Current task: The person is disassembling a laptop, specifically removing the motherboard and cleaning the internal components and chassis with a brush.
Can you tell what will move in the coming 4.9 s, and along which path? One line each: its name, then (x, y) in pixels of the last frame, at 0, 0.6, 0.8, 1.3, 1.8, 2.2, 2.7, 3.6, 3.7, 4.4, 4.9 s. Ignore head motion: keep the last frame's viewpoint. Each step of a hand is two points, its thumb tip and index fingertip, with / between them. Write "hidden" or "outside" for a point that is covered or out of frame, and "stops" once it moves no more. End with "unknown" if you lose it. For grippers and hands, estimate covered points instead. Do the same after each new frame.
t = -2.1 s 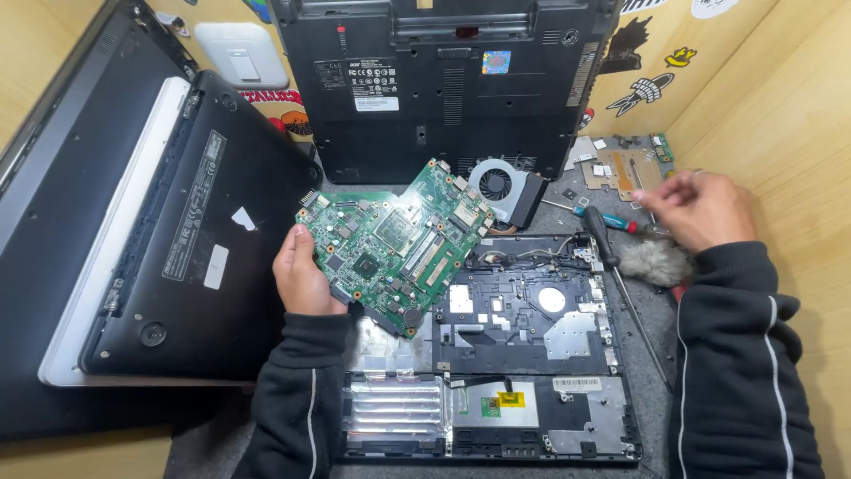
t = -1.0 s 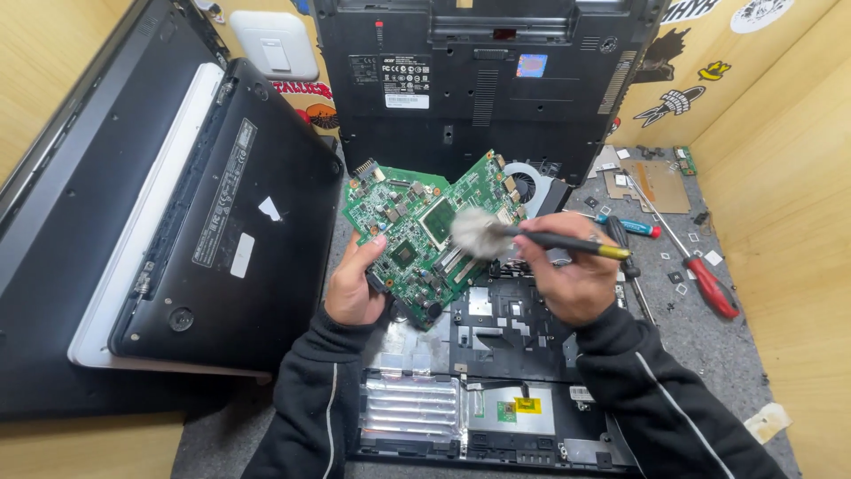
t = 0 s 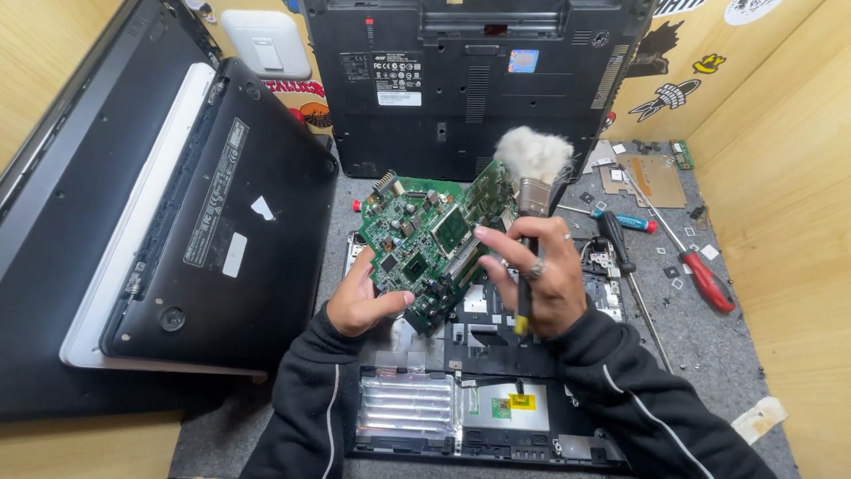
green laptop motherboard: (433, 245) (442, 252) (450, 252) (453, 251) (453, 244) (451, 243) (438, 233) (436, 235) (435, 233) (433, 237) (433, 243)
black-handled brush with white bristles: (531, 224) (530, 212) (533, 212) (536, 213) (660, 198) (695, 184) (520, 264) (541, 257) (551, 246) (543, 239) (536, 256)
square green CPU chip: (451, 230) (469, 238) (476, 242) (492, 248) (624, 229) (652, 243) stops
left hand: (405, 293)/(405, 236) (415, 311)/(431, 262) (426, 313)/(447, 264) (430, 316)/(450, 268) (422, 307)/(425, 261) (420, 305)/(421, 259) (409, 296)/(414, 242) (396, 293)/(405, 246) (396, 289)/(402, 244) (395, 289)/(406, 245) (395, 289)/(411, 250)
right hand: (488, 255)/(481, 232) (480, 254)/(476, 215) (479, 255)/(479, 218) (470, 265)/(494, 233) (633, 213)/(644, 220) (669, 183)/(666, 180) (516, 274)/(513, 275) (538, 255)/(540, 267) (546, 237)/(549, 250) (542, 243)/(549, 252) (531, 258)/(543, 268)

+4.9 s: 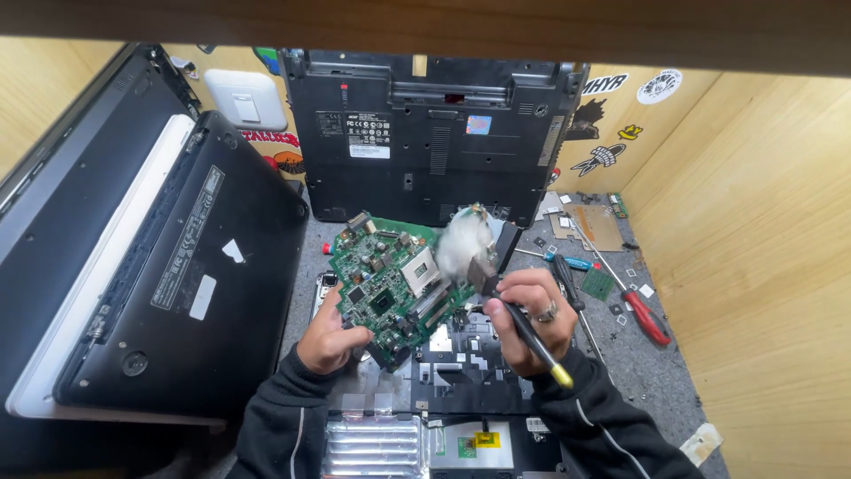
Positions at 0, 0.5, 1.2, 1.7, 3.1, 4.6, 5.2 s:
black-handled brush with white bristles: (497, 293) (478, 336) (490, 270) (461, 307) (448, 317) (454, 338) (444, 356)
left hand: (365, 327)/(381, 288) (384, 314)/(385, 276) (376, 316)/(380, 274) (377, 317)/(380, 280) (382, 322)/(396, 280) (370, 283)/(380, 262) (377, 282)/(384, 270)
right hand: (493, 295)/(504, 305) (467, 326)/(477, 345) (489, 278)/(488, 271) (454, 314)/(451, 309) (461, 335)/(437, 324) (458, 317)/(444, 336) (438, 334)/(435, 360)

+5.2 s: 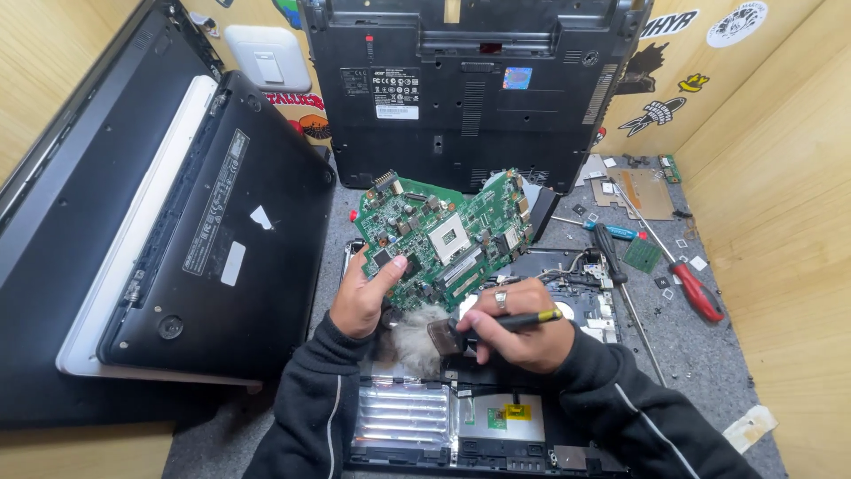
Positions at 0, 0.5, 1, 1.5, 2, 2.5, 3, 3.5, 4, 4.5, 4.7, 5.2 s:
green laptop motherboard: (439, 242) (436, 246) (439, 245) (432, 242) (434, 241) (439, 240) (437, 240) (439, 241) (437, 240) (447, 240) (460, 240) (462, 241)
black-handled brush with white bristles: (471, 333) (507, 268) (553, 221) (548, 225) (495, 289) (548, 249) (506, 239) (498, 266) (480, 284) (483, 248) (502, 246) (524, 265)
left hand: (400, 255)/(408, 242) (409, 266)/(403, 248) (411, 256)/(402, 243) (401, 253)/(393, 249) (411, 249)/(398, 247) (415, 250)/(405, 245) (412, 248)/(403, 244) (411, 248)/(401, 246) (406, 254)/(400, 249) (423, 256)/(418, 253) (438, 264)/(437, 266) (435, 267)/(432, 276)
right hand: (464, 310)/(461, 337) (527, 253)/(503, 268) (574, 222)/(549, 219) (566, 215)/(538, 225) (502, 263)/(487, 292) (582, 224)/(555, 244) (515, 254)/(512, 244) (502, 273)/(497, 273) (495, 301)/(481, 291) (517, 277)/(493, 247) (536, 282)/(509, 250) (560, 327)/(532, 278)

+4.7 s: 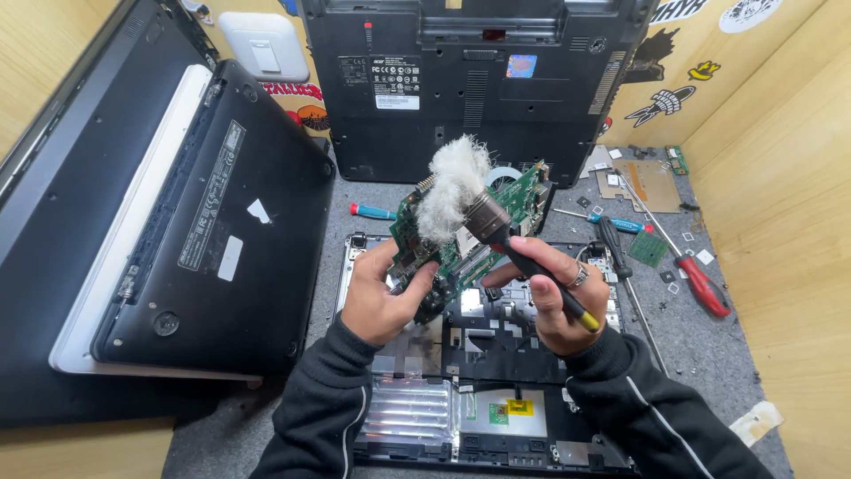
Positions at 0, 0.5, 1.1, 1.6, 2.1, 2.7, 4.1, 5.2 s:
black-handled brush with white bristles: (505, 239) (528, 259) (551, 253) (561, 225) (507, 283) (586, 256) (556, 238) (528, 282)
right hand: (539, 277)/(512, 243) (563, 323)/(535, 273) (574, 320)/(550, 276) (576, 273)/(554, 245) (491, 286)/(495, 280) (569, 235)/(611, 197) (548, 220)/(555, 194) (504, 264)/(484, 254)

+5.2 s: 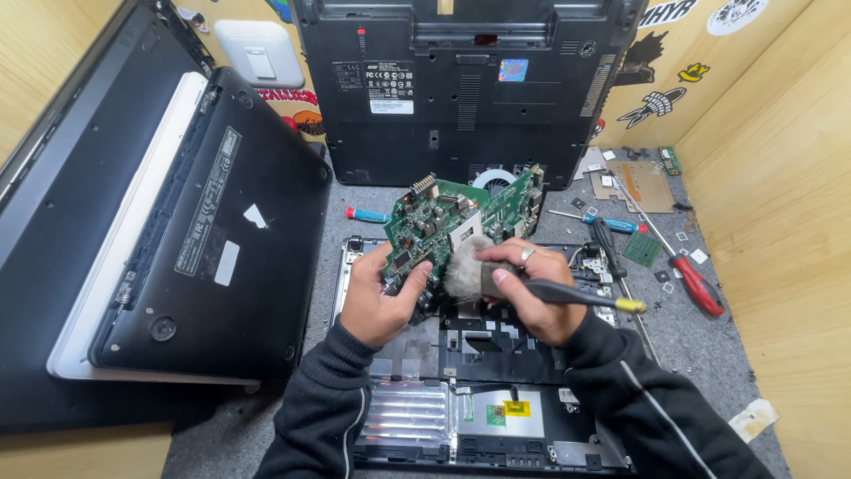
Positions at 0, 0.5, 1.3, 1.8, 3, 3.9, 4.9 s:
black-handled brush with white bristles: (524, 285) (541, 262) (551, 261) (541, 271) (522, 294) (584, 241) (552, 254)
right hand: (500, 267)/(480, 257) (519, 245)/(507, 219) (533, 236)/(533, 202) (504, 248)/(523, 221) (474, 292)/(484, 259) (545, 215)/(569, 198) (514, 250)/(515, 242)

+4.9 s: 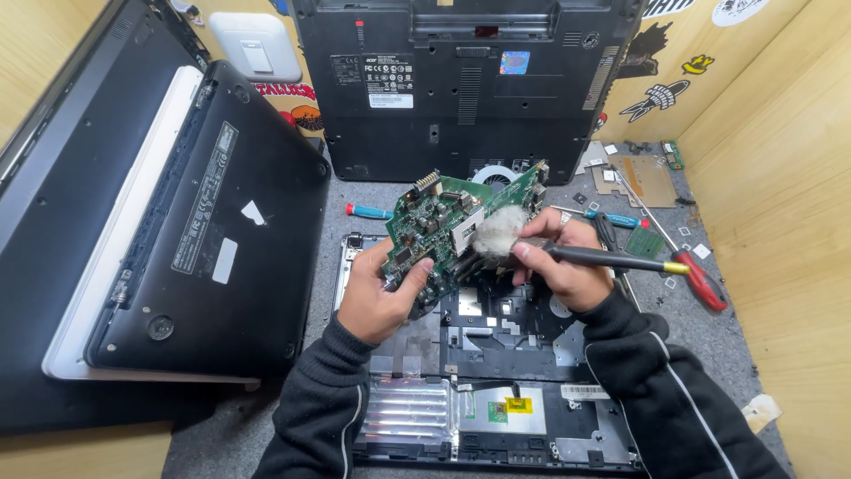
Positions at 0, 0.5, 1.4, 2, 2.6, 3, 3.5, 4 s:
black-handled brush with white bristles: (556, 250) (596, 222) (504, 295) (495, 313) (505, 297) (501, 302) (505, 303) (600, 233)
left hand: (432, 254)/(431, 262) (434, 253)/(433, 261) (433, 253)/(435, 254) (411, 244)/(432, 232) (396, 253)/(413, 224) (427, 257)/(433, 252) (424, 253)/(430, 247) (426, 250)/(433, 250)
right hand: (517, 246)/(518, 238) (593, 199)/(559, 186) (481, 295)/(457, 287) (471, 321)/(455, 284) (478, 300)/(469, 269) (472, 298)/(456, 285) (478, 300)/(467, 301) (586, 196)/(568, 207)

